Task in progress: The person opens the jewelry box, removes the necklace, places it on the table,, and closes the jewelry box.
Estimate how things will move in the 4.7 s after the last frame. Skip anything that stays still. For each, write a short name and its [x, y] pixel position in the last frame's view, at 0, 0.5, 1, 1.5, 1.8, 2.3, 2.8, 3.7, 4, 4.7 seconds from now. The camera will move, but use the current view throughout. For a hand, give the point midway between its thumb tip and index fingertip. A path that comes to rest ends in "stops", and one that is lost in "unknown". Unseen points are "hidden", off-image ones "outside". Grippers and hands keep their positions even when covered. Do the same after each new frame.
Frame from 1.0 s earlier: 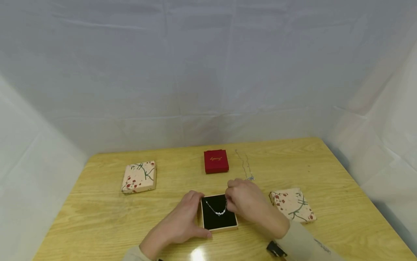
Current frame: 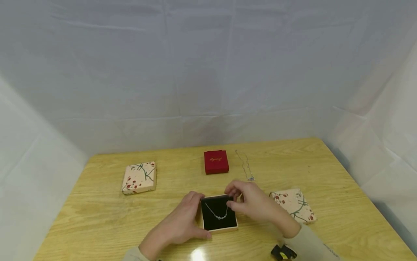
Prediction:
black jewelry box insert pad: [219, 212] [219, 212] [219, 203] [219, 202] [218, 199] [217, 199] [215, 197] [213, 199] [213, 200] [216, 202]
silver necklace: [219, 217] [219, 215] [219, 207] [220, 205] [219, 202] [219, 201] [216, 199] [213, 200] [214, 201] [213, 191]
left hand: [203, 212] [204, 212] [204, 211] [202, 197] [202, 193] [203, 195] [201, 194] [201, 195] stops
right hand: [221, 198] [220, 197] [221, 189] [221, 186] [221, 183] [220, 181] [215, 196] [211, 200] [212, 199] [210, 189]

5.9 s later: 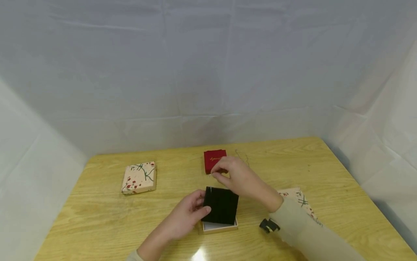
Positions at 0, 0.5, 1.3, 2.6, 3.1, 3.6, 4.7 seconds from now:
black jewelry box insert pad: [220, 205] [220, 204] [219, 202] [217, 204] [217, 205] [215, 200] [213, 198]
silver necklace: [212, 177] [214, 174] [221, 173] [229, 173] [228, 172] [232, 170] [259, 148]
left hand: [207, 199] [206, 199] [205, 198] [202, 198] [202, 199] [200, 196] [198, 194]
right hand: [207, 174] [209, 174] [217, 171] [225, 169] [224, 168] [228, 167] [253, 147]

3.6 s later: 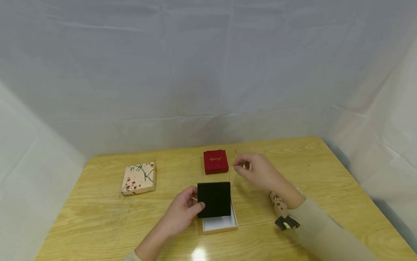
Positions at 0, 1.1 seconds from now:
silver necklace: [232, 170] [258, 148]
right hand: [228, 167] [253, 147]

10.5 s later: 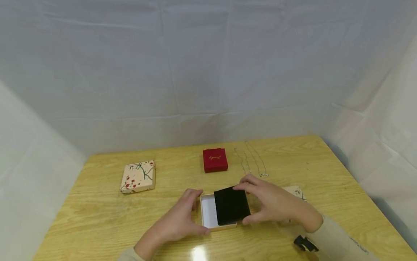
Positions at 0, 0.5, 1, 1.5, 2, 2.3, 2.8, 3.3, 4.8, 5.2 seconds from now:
black jewelry box insert pad: [232, 206] [231, 208] [227, 207] [222, 209] [218, 210] stops
right hand: [231, 202] [230, 203] [225, 204] [221, 207] [217, 209] [218, 212] [218, 208] [219, 209] [253, 196] [271, 200]

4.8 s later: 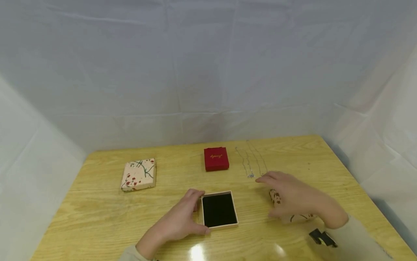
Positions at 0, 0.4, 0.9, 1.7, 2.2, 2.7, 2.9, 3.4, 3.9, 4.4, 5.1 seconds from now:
floral jewelry box lid: [291, 207] [291, 207] [292, 205] [288, 202] [271, 198] [248, 201] [239, 204] [226, 205] [224, 206] stops
cream jewelry box base: [220, 212] [220, 212] [220, 212] [220, 212] [223, 212] [225, 212] [220, 215] [221, 227] [221, 227] [220, 228] hidden
right hand: [254, 195] [272, 200] [282, 203] [278, 198] [260, 195] [238, 198] [230, 200] [219, 203] stops

